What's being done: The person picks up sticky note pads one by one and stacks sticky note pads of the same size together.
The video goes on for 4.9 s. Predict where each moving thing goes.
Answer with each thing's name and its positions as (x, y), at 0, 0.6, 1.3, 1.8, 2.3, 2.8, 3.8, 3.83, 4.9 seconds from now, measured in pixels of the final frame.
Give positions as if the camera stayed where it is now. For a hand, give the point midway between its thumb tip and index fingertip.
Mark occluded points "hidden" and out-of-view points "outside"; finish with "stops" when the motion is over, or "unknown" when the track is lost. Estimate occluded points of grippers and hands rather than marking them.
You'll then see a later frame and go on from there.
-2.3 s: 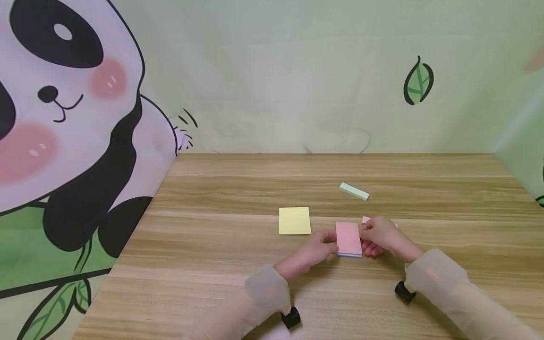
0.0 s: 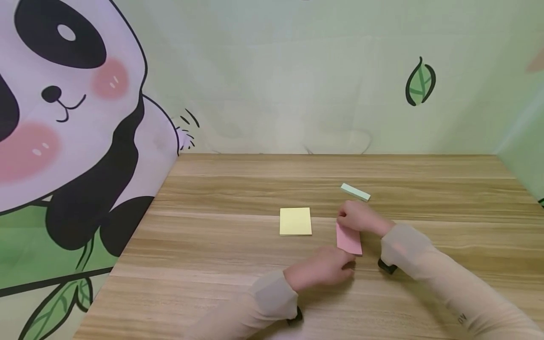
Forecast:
left hand: (339, 263) (338, 262) (328, 221) (329, 222) (329, 224) (330, 227) (333, 236) (333, 236) (334, 229)
right hand: (332, 217) (330, 219) (350, 219) (349, 220) (349, 220) (350, 224) (351, 235) (351, 235) (360, 218)

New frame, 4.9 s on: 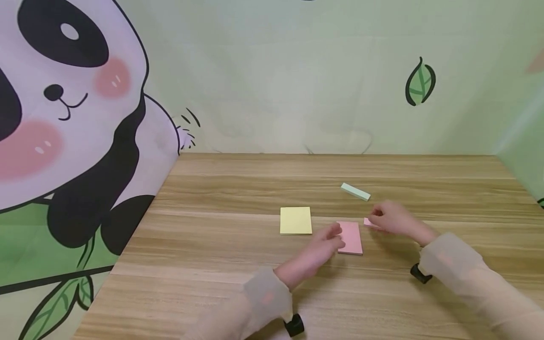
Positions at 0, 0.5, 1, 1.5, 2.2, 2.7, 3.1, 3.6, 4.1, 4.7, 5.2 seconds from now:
left hand: (334, 228) (339, 232) (357, 233) (369, 237) (368, 229) (372, 227) (371, 227) (372, 227) (366, 219) (371, 220) (369, 227)
right hand: (360, 218) (360, 217) (361, 214) (364, 213) (365, 215) (367, 219) (370, 221) (370, 223) (367, 215) (369, 216) (370, 221)

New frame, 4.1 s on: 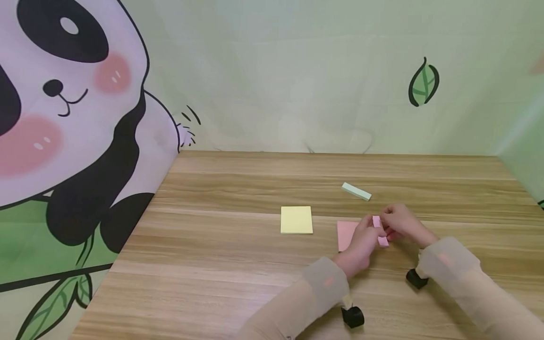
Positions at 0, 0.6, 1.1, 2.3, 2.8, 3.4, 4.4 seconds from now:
left hand: (367, 219) (372, 221) (370, 228) (344, 197) (344, 200) (349, 202) (348, 198)
right hand: (368, 215) (370, 217) (371, 222) (363, 188) (355, 185) (353, 197) (353, 197)

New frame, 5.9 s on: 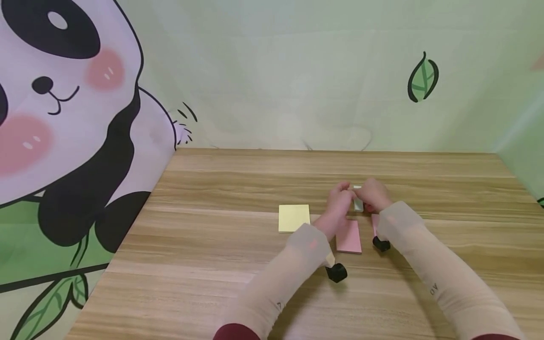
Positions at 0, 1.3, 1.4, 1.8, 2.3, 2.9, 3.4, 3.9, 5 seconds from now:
narrow pale green sticky note pad: (358, 198) (362, 198) (364, 200) (368, 205) (375, 214) (379, 221) stops
left hand: (343, 188) (344, 197) (345, 198) (349, 200) (353, 204) (358, 206) (360, 208) (364, 215) (368, 228)
right hand: (348, 192) (349, 193) (350, 194) (355, 200) (361, 208) (363, 215) (363, 216) (373, 213) (374, 231)

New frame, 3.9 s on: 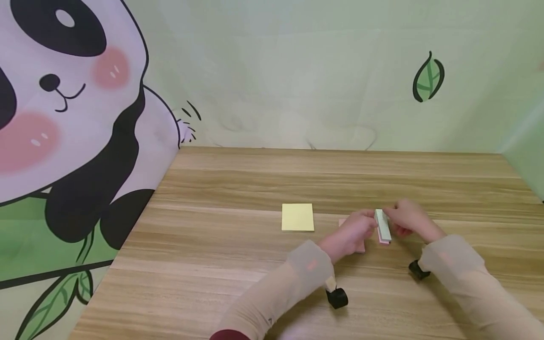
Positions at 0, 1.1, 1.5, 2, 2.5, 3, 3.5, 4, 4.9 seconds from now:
left hand: (367, 215) (371, 229) (371, 233) (372, 227) (370, 219) (368, 218) (381, 227) (383, 263) (380, 254)
right hand: (376, 214) (377, 231) (377, 234) (377, 227) (373, 218) (372, 219) (377, 206) (366, 204) (365, 207)

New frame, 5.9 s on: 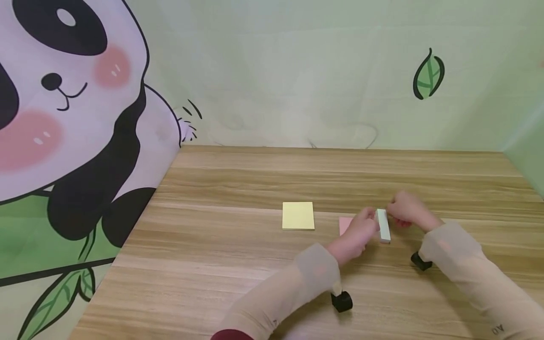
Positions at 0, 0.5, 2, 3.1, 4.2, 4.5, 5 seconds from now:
left hand: (366, 215) (369, 219) (372, 230) (369, 219) (371, 216) (371, 216) (375, 229)
right hand: (380, 209) (376, 210) (376, 216) (376, 215) (375, 217) (376, 218) (380, 227)

